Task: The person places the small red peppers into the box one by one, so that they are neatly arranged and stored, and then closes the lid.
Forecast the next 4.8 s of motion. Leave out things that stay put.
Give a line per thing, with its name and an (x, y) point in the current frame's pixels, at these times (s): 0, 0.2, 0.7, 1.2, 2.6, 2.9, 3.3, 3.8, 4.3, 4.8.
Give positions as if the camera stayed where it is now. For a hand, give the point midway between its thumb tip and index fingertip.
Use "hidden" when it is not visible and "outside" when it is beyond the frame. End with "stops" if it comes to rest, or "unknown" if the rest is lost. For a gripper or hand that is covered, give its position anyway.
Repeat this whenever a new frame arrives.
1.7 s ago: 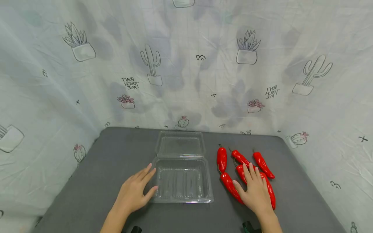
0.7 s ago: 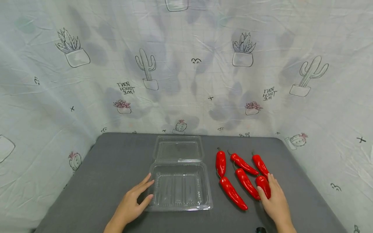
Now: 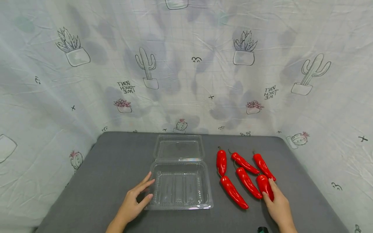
right hand: (266, 189) (266, 189) (266, 189) (267, 189) (269, 188) (268, 188) (268, 186) (267, 184) (264, 181) (262, 178)

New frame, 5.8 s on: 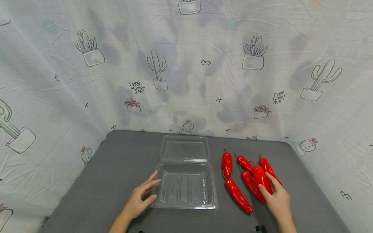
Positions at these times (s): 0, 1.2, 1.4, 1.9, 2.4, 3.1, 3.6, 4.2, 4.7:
thick red pepper: (262, 181) (254, 180) (253, 180) (249, 178) (243, 178) (239, 178) (234, 179) (230, 179) (225, 180)
right hand: (262, 180) (253, 178) (253, 178) (247, 177) (242, 177) (237, 178) (232, 178) (227, 179) (222, 179)

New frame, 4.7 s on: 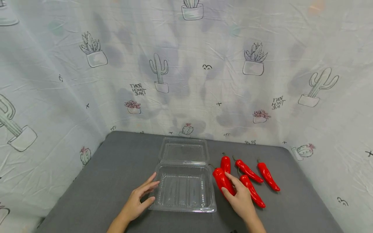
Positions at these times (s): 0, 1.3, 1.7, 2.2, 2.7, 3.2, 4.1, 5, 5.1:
thick red pepper: (224, 183) (213, 181) (208, 181) (204, 180) (198, 182) (192, 184) (184, 189) (183, 194) (183, 194)
right hand: (221, 182) (209, 181) (204, 181) (200, 180) (194, 182) (188, 184) (179, 190) (177, 194) (177, 194)

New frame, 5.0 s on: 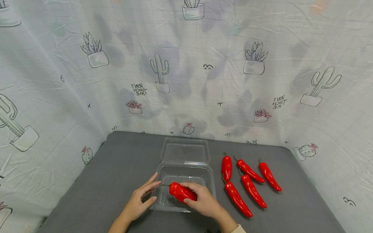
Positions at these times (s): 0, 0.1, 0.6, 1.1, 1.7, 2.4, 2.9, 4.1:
right hand: (178, 194) (178, 194) (178, 196) (178, 199) (178, 201) (178, 200) (179, 195) (184, 184)

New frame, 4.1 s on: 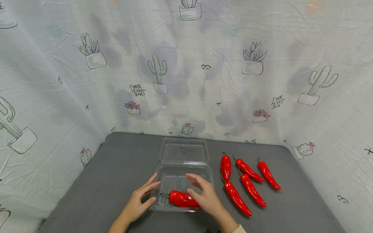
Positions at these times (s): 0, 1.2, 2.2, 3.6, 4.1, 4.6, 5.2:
right hand: (184, 184) (223, 173) (254, 171) (269, 171) (267, 172) stops

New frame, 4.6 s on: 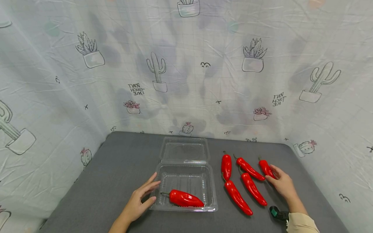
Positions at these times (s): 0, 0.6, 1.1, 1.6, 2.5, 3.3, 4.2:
slender red pepper: (269, 173) (270, 172) (271, 173) (269, 167) (256, 162) (248, 162) (233, 164)
right hand: (267, 173) (269, 173) (271, 174) (269, 168) (255, 164) (246, 164) (232, 167)

